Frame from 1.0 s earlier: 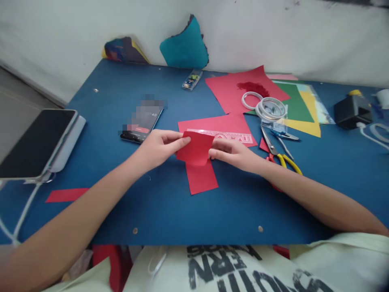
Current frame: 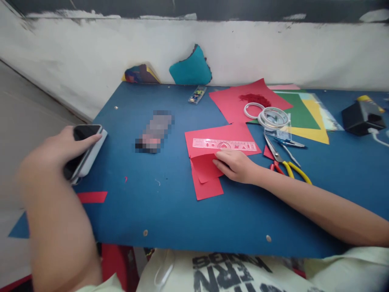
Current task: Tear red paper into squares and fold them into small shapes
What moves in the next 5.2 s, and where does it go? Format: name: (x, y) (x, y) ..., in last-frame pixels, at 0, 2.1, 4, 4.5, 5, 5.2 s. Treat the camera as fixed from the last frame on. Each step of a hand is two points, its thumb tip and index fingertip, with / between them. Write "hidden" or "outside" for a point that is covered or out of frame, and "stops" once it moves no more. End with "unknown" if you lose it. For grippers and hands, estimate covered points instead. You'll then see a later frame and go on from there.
small red paper square: (206, 167) (208, 160) (110, 290) (110, 290) outside outside
smartphone in a light case with cable and charm: (82, 148) (97, 151) (112, 154) (110, 158) stops
left hand: (107, 137)/(76, 131) (119, 146)/(89, 130) (111, 166)/(105, 165) (104, 162)/(98, 159) (88, 156)/(91, 168) (68, 151)/(79, 159)
right hand: (216, 161)/(221, 167) (221, 152)/(214, 146) unknown

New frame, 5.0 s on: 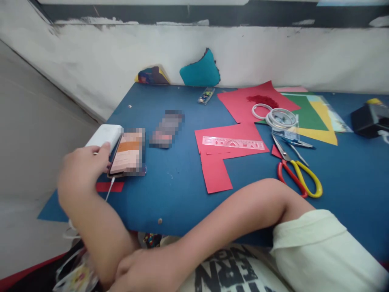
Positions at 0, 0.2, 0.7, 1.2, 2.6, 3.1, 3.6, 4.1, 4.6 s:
small red paper square: (131, 282) (132, 288) (202, 150) (226, 150) (221, 158) stops
smartphone in a light case with cable and charm: (128, 153) (128, 153) (128, 153) (128, 153) (128, 153) (128, 153) (128, 153) (136, 144) (103, 137)
left hand: (108, 149)/(109, 160) (93, 143)/(101, 151) (197, 153)/(190, 162) (233, 144)/(232, 143) (105, 159)/(112, 150) (106, 160)/(113, 150) (106, 157)/(110, 151) (150, 140)/(122, 133) (117, 127)/(79, 115)
right hand: outside outside (215, 143)/(211, 145) (241, 167)/(231, 160) (231, 163)/(231, 165) stops

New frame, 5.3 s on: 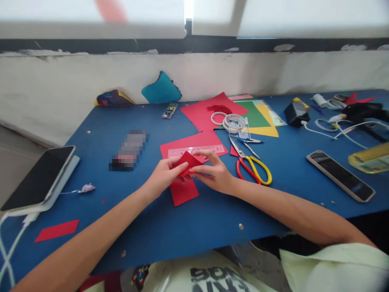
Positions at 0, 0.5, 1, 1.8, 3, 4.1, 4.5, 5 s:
small red paper square: (186, 164) (185, 164) (183, 162) (185, 168) (184, 174) (188, 174) (189, 174) (189, 164)
left hand: (195, 163)/(194, 167) (190, 164)/(190, 169) (187, 166)/(185, 169) (184, 164)/(186, 160) (192, 175)/(194, 173) (190, 173)/(194, 175) (189, 172)/(192, 174) (194, 177)/(189, 164)
right hand: (195, 174)/(191, 174) (193, 165)/(194, 168) (209, 145)/(203, 144) (199, 170)/(194, 171) (193, 171)/(192, 161) (193, 169)/(198, 172) (191, 174)/(198, 177) (194, 164)/(202, 172)

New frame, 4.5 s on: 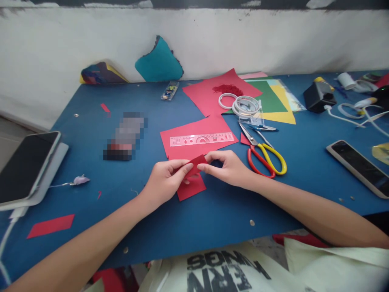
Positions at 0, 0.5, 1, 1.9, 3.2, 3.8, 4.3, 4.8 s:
small red paper square: (194, 166) (195, 155) (187, 166) (194, 155) (195, 158) (186, 162) (189, 165) (185, 160)
left hand: (195, 165)/(198, 166) (202, 171)/(194, 155) (195, 162)/(207, 156) (196, 162)/(195, 170) (184, 153)/(182, 161) (190, 169)/(186, 175) (193, 164)/(191, 163) (195, 165)/(193, 159)
right hand: (197, 167)/(205, 170) (202, 155)/(210, 164) (192, 168)/(201, 175) (201, 159)/(209, 167) (202, 159)/(201, 163) (187, 175)/(187, 148) (202, 164)/(189, 151) (202, 171)/(193, 169)

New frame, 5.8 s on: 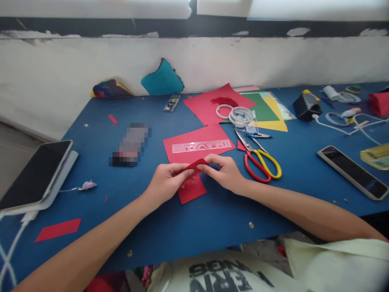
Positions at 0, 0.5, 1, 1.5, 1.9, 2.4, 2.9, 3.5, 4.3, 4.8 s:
small red paper square: (194, 168) (193, 168) (194, 170) (194, 175) (196, 177) (197, 179) (198, 179) (194, 171) (194, 171) (194, 176)
left hand: (195, 171)/(197, 170) (194, 168)/(197, 171) (193, 169)/(196, 175) (196, 176)/(195, 188) (199, 177)/(208, 185) (198, 179)/(191, 192) (200, 179)/(196, 191) (194, 172)/(193, 184) (197, 173)/(190, 185) (199, 177)/(192, 191)
right hand: (199, 166)/(198, 168) (197, 166)/(199, 170) (197, 167)/(198, 170) (196, 173)/(195, 178) (197, 174)/(203, 187) (200, 166)/(210, 182) (203, 160)/(212, 185) (195, 175)/(203, 189) (195, 183)/(203, 191) (196, 186)/(209, 192)

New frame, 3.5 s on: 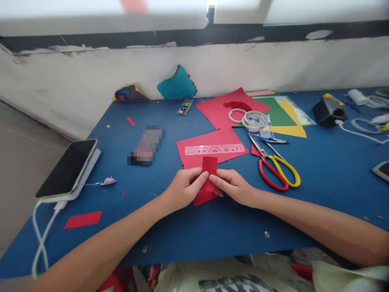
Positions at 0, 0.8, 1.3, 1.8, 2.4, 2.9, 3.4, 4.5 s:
small red paper square: (208, 174) (209, 174) (208, 178) (210, 181) (215, 196) (209, 172) (212, 173) (215, 182)
left hand: (209, 174)/(207, 186) (212, 175)/(205, 187) (214, 180)/(206, 193) (214, 182)/(209, 193) (215, 197)/(203, 207) (213, 174)/(206, 184) (219, 185)/(205, 188) (226, 208)/(218, 185)
right hand: (210, 178)/(217, 192) (209, 185)/(217, 194) (210, 188)/(223, 195) (212, 184)/(222, 192) (213, 179)/(226, 188) (215, 190)/(222, 174) (218, 182)/(214, 175) (218, 174)/(215, 174)

